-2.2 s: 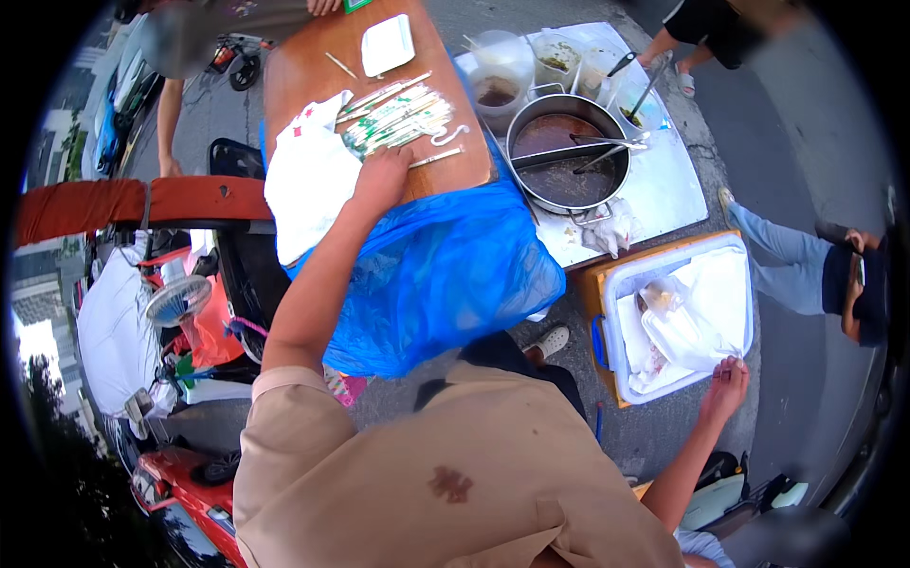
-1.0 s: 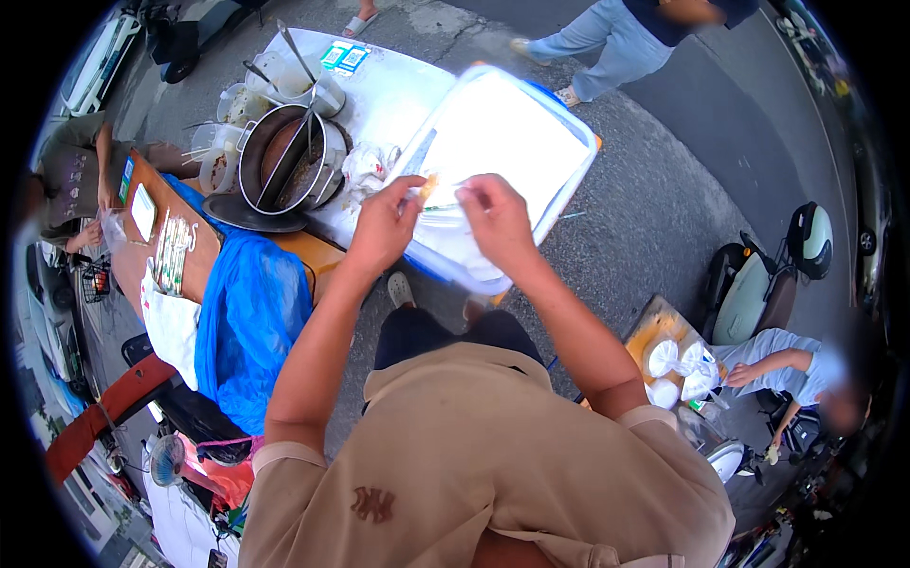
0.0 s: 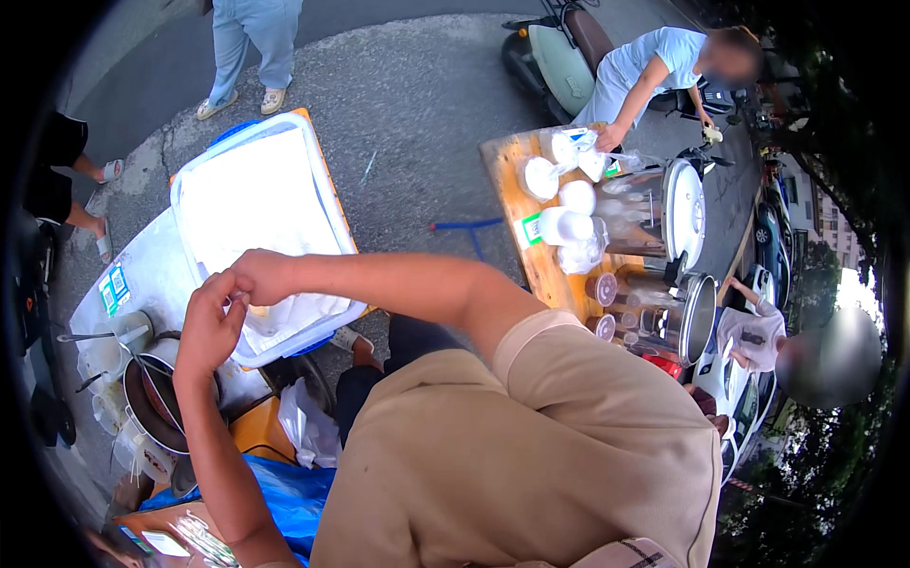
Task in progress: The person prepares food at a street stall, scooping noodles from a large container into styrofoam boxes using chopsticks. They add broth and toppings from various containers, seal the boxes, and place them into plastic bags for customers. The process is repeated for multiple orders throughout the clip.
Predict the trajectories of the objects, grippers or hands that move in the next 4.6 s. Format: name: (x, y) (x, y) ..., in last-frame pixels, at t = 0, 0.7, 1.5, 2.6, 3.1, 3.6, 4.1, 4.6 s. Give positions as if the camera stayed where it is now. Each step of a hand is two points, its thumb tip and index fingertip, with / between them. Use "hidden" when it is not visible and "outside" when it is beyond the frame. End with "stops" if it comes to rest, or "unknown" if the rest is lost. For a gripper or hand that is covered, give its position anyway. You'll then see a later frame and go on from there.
plastic bag with packed takeaway box and sauce: (280, 312) (294, 309) (295, 310) (295, 305) (311, 289) (307, 287) (276, 286) (276, 286)
left hand: (238, 298)/(244, 287) (235, 280)/(267, 294) (240, 326)/(232, 318) (252, 280)/(250, 281) (242, 271)/(240, 267) (236, 279)/(248, 273) (318, 416)/(315, 405) (368, 413)/(366, 418)
right hand: (251, 301)/(240, 298) (265, 313)/(276, 313) (300, 284)/(319, 280) (254, 272)/(255, 274) (260, 268)/(253, 257) (267, 260)/(283, 261) (296, 266)/(295, 243) (376, 397)/(372, 382)

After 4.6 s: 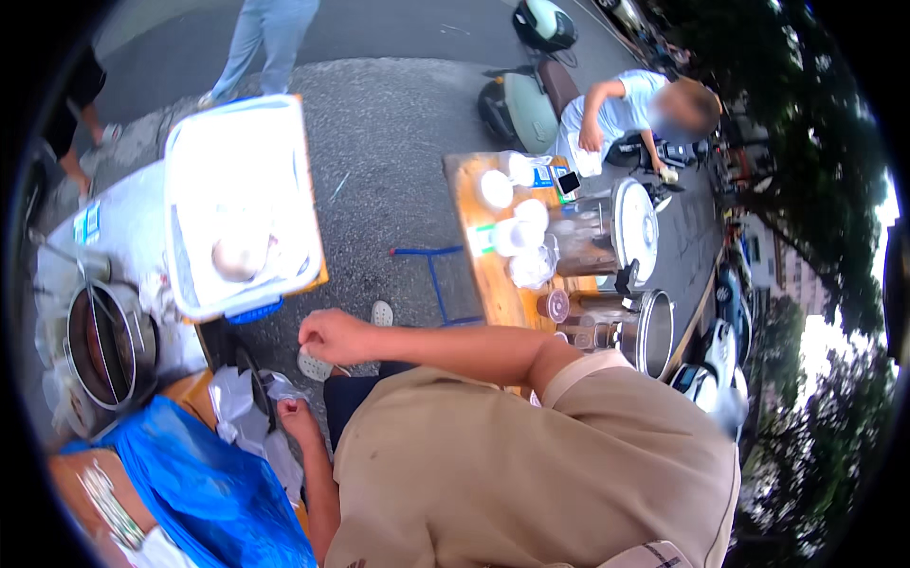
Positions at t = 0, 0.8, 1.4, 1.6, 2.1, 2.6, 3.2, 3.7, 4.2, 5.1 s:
clear plastic carrier bag: (284, 396) (480, 204) (434, 194) (452, 185) (464, 178) (485, 192) (502, 177) (508, 176) (444, 163) (518, 145)
left hand: (299, 402)/(296, 406) (475, 172)/(471, 160) (422, 161)/(414, 145) (448, 182)/(434, 169) (447, 138)/(447, 141) (486, 174)/(488, 161) (464, 137)/(468, 138) (469, 138)/(473, 140) (421, 131)/(418, 130) (323, 183)/(326, 181)
right hand: (308, 356)/(307, 341) (515, 197)/(473, 195) (463, 192)/(455, 192) (471, 185)/(472, 193) (473, 193)/(480, 203) (485, 185)/(485, 179) (540, 183)/(530, 177) (548, 189)/(536, 174) (481, 180)/(474, 171) (537, 181)/(545, 175)

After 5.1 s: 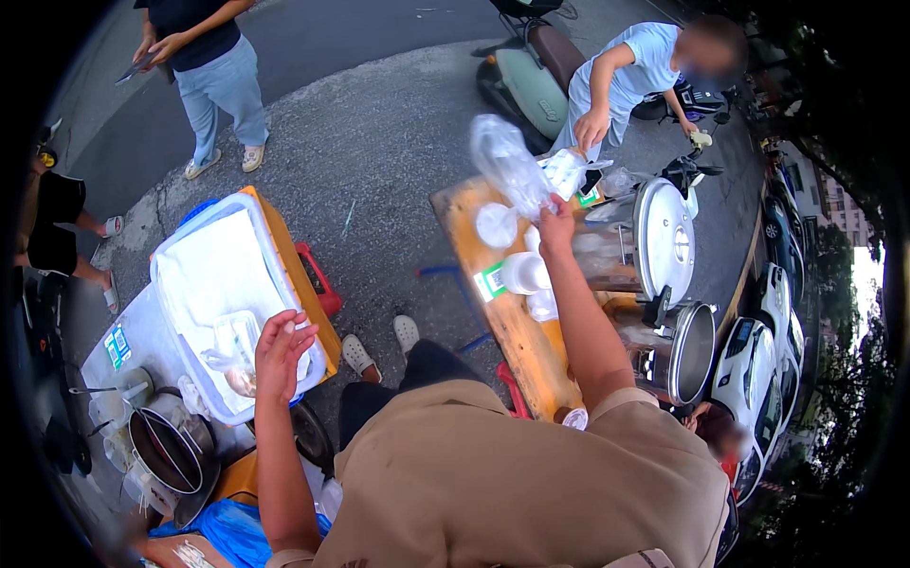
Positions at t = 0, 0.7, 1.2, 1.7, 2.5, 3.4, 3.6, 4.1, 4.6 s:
clear plastic carrier bag: (509, 165) (552, 187) hidden hidden hidden hidden hidden hidden hidden
small clear plastic broth bag: hidden hidden hidden hidden (270, 441) (205, 477) (203, 466) (168, 481) (184, 477)
metal ladle: hidden hidden hidden hidden hidden (139, 443) (139, 443) (142, 453) (145, 464)
left hand: (288, 323)/(293, 313) (304, 395)/(305, 387) (325, 482)/(328, 474) (363, 530)/(362, 523) (253, 453)/(249, 444) (195, 487)/(190, 482) (198, 495)/(196, 488) (178, 505)/(172, 495) (183, 496)/(179, 484)
right hand: (540, 206)/(549, 194) (567, 216)/(568, 204) (363, 297)/(362, 287) (339, 485)/(339, 480) (248, 415)/(252, 400) (191, 456)/(183, 451) (198, 438)/(195, 432) (140, 424)/(140, 415) (149, 439)/(150, 434)

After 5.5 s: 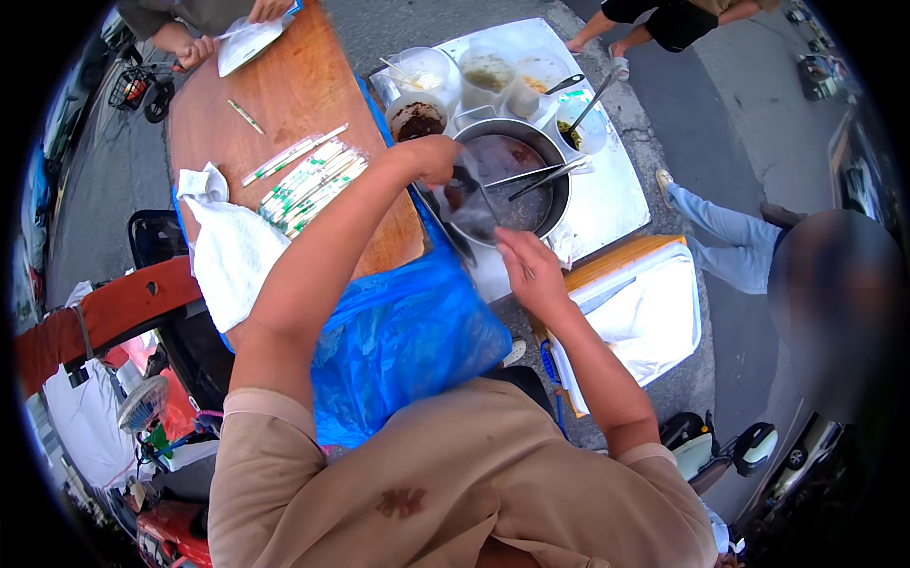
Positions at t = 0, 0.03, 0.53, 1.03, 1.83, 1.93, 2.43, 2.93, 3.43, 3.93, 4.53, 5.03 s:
small clear plastic broth bag: (461, 196) (460, 195) (456, 181) (461, 171) (452, 171) (456, 169) (465, 163) (479, 182) (656, 374) (666, 510) (646, 531) (649, 507)
metal ladle: (482, 202) (481, 203) (543, 162) (521, 167) (496, 192) (485, 191) (543, 167) (536, 172) hidden hidden hidden hidden
left hand: (431, 179)/(448, 158) (430, 179)/(450, 157) (422, 181)/(448, 150) (430, 180)/(455, 144) (444, 172)/(456, 132) (446, 170)/(458, 130) (445, 169)/(459, 128) (470, 191)/(496, 147) (669, 359)/(681, 363) (616, 509)/(638, 499) (640, 527)/(647, 523) (653, 502)/(653, 500)
right hand: (510, 241)/(506, 227) (507, 246)/(503, 230) (599, 189)/(589, 183) (565, 181)/(558, 179) (532, 208)/(526, 197) (508, 230)/(505, 211) (583, 184)/(576, 182) (491, 194)/(490, 198) (624, 388)/(627, 391) (657, 536)/(660, 538) (666, 541)/(671, 539) (657, 515)/(656, 514)

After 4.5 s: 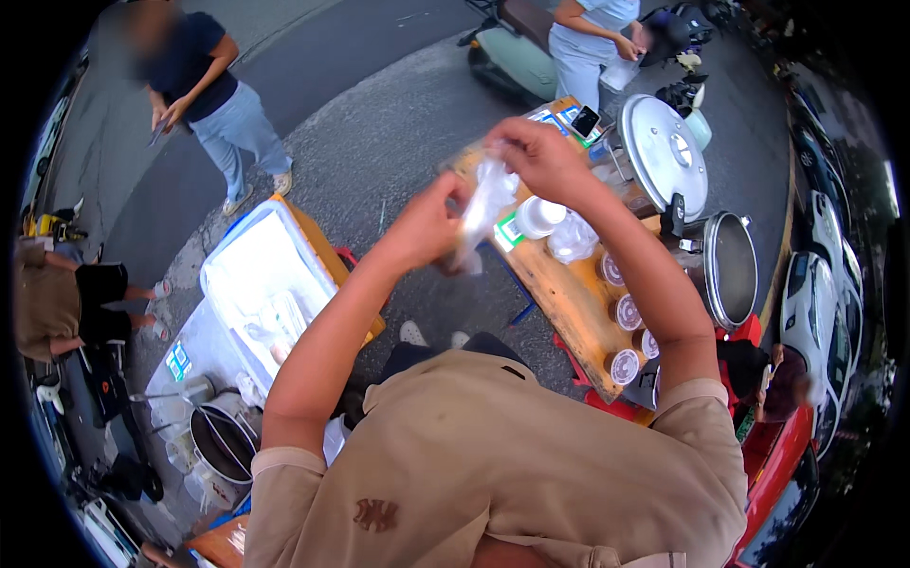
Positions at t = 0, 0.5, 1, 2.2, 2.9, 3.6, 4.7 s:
plastic bag with packed takeaway box and sauce: (280, 324) (280, 324) (280, 324) (280, 324) (280, 324) (560, 94) (542, 132)
small clear plastic broth bag: (479, 213) (484, 176) (513, 154) (580, 83) (591, 62) hidden hidden
blue-rimmed bin lid covered with white towel: (267, 288) (267, 288) (267, 288) (267, 288) (267, 288) (267, 288) (289, 298)
left hand: (477, 225)/(474, 207) (467, 178)/(467, 178) (504, 141)/(511, 148) (441, 166)/(434, 148) (259, 341)/(258, 338) (569, 106)/(570, 101) (281, 388)/(264, 394)
right hand: (497, 153)/(491, 145) (504, 147)/(504, 149) (510, 154)/(517, 155) (586, 75)/(587, 81) (580, 60)/(591, 64) (560, 111)/(564, 107) (382, 264)/(383, 254)

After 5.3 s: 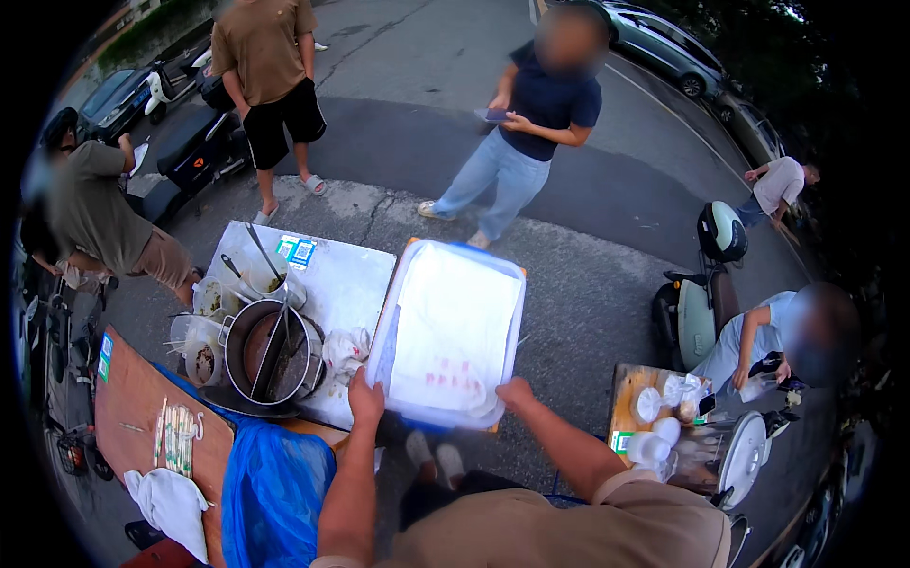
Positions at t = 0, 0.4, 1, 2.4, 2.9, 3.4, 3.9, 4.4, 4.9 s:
blue-rimmed bin lid covered with white towel: (452, 334) (438, 340) (251, 523) stops
white styrofoam clamshell box: hidden hidden hidden hidden outside (346, 519) (323, 523) (312, 511) (313, 412)
pair of wooden serving chopsticks: hidden hidden (427, 374) (427, 374) (440, 359) (477, 333) (456, 379) (455, 367) (446, 382)
left hand: (378, 384)/(360, 368) (374, 387)/(359, 364) outside unknown
right hand: (498, 389)/(503, 391) (507, 391)/(503, 383) (348, 510)/(341, 493) (442, 448)/(447, 436) (449, 368)/(457, 346) (463, 338)/(466, 337) (443, 375)/(444, 376) (447, 363)/(448, 364) (442, 374)/(439, 374)

